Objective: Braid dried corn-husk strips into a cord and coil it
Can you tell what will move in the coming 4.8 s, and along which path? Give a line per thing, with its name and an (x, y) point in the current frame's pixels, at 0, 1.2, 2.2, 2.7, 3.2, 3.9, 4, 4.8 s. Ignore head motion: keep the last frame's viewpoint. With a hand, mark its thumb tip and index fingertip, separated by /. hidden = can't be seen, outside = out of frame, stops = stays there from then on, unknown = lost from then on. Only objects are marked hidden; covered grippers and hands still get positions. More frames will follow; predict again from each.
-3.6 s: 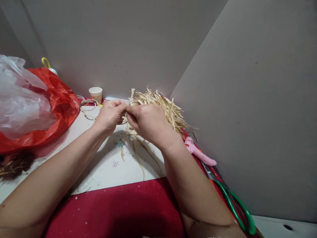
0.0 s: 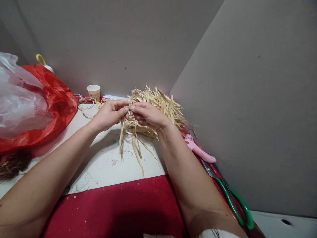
braided corn-husk cord: (130, 107) (132, 105) (126, 109) (127, 109) (128, 109) (129, 110) (128, 109) (122, 101)
left hand: (132, 111)/(135, 110) (128, 114)/(131, 117) (132, 115)/(128, 113) (131, 112)/(125, 115) (132, 111)/(123, 112) (131, 114)/(121, 113) (130, 112)/(121, 112) (123, 101)/(121, 106)
right hand: (127, 108)/(130, 116) (129, 102)/(138, 108) (123, 108)/(132, 115) (124, 110)/(131, 116) (126, 110)/(133, 117) (128, 112)/(132, 118) (128, 113)/(130, 117) (125, 106)/(124, 111)

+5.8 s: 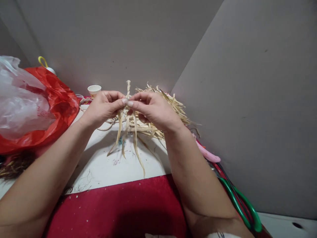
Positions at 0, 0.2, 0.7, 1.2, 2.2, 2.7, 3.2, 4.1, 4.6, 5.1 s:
braided corn-husk cord: (127, 100) (129, 102) (130, 101) (127, 104) (137, 99) (137, 95) (130, 100) (128, 100) (124, 98) (124, 97)
left hand: (132, 102)/(125, 106) (135, 105)/(128, 108) (127, 105)/(129, 107) (123, 108)/(124, 112) (131, 117)/(137, 104) (126, 93)/(124, 86) (129, 110)/(129, 104) (135, 102)/(123, 107) (126, 100)/(121, 103) (128, 100)/(121, 101)
right hand: (123, 100)/(130, 104) (124, 106)/(133, 112) (126, 102)/(132, 112) (129, 108)/(133, 116) (136, 96)/(137, 103) (135, 91)/(140, 104) (127, 97)/(134, 110) (130, 104)/(135, 113) (128, 103)/(129, 109) (124, 109)/(126, 118)

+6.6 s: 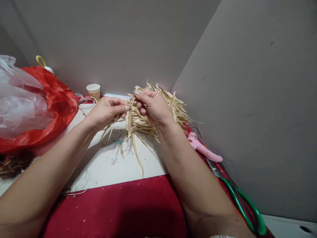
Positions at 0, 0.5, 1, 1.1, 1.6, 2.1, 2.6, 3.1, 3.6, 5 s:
braided corn-husk cord: (132, 104) (130, 108) (129, 112) (128, 112) (123, 117) (100, 106) (96, 107) (102, 111) (105, 109) (115, 114)
left hand: (132, 109)/(128, 111) (133, 113)/(127, 114) (132, 116)/(126, 117) (131, 117)/(126, 117) (127, 119)/(121, 121) (101, 106)/(95, 107) (97, 107)/(93, 108) (103, 111)/(98, 112) (106, 111)/(101, 112) (115, 114)/(111, 115)
right hand: (130, 88)/(136, 101) (123, 101)/(135, 107) (128, 104)/(132, 110) (125, 103)/(131, 112) (120, 110)/(126, 117) (132, 103)/(133, 108) (114, 119)/(119, 117) (119, 131)/(119, 126) (119, 117)/(123, 118) (161, 85)/(163, 86)

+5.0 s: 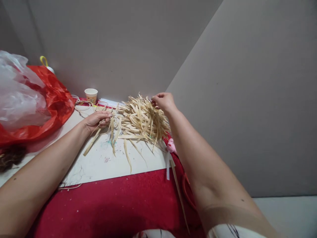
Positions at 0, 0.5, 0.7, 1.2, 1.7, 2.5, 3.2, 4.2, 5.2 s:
braided corn-husk cord: (112, 118) (114, 116) (114, 116) (113, 117) (113, 118) (104, 104) (97, 103) (109, 105) (118, 111)
single dried corn-husk strip: hidden hidden hidden (155, 121) (159, 115) (115, 100) (102, 119) (114, 118) (120, 121)
left hand: (113, 117)/(109, 118) (113, 117)/(109, 118) (114, 118)/(109, 119) (113, 118)/(109, 119) (114, 118)/(109, 119) (104, 104)/(103, 104) (99, 101)/(97, 102) (110, 106)/(107, 106) (120, 112)/(117, 113)
right hand: (152, 99)/(153, 100) (164, 130)/(166, 135) (176, 146)/(177, 148) (155, 117)/(157, 120) (159, 114)/(162, 113) (119, 93)/(115, 97) (103, 124)/(101, 125) (118, 108)/(120, 107) (118, 109)/(122, 112)

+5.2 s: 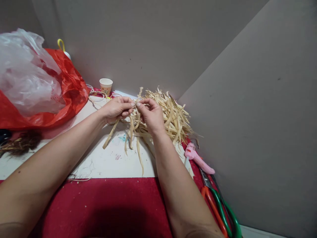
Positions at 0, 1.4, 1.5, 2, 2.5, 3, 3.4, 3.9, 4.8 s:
braided corn-husk cord: (135, 104) (132, 99) (129, 97) (121, 90) (123, 91) (129, 92) (133, 93) (136, 93) (144, 99)
single dried corn-husk strip: (136, 116) (134, 113) (132, 117) (128, 118) (155, 107) (137, 116) (134, 121) (130, 123) (123, 122)
left hand: (137, 106)/(133, 106) (131, 101)/(129, 101) (129, 98)/(127, 98) (120, 91)/(119, 91) (124, 92)/(122, 93) (130, 93)/(128, 94) (134, 95)/(132, 96) (138, 94)/(133, 96) (148, 102)/(142, 103)
right hand: (135, 102)/(139, 105) (134, 103)/(141, 112) (125, 121)/(135, 126) (123, 120)/(122, 121) (152, 88)/(152, 89) (133, 97)/(137, 98) (135, 99)/(136, 108) (133, 98)/(134, 112) (142, 98)/(142, 109)

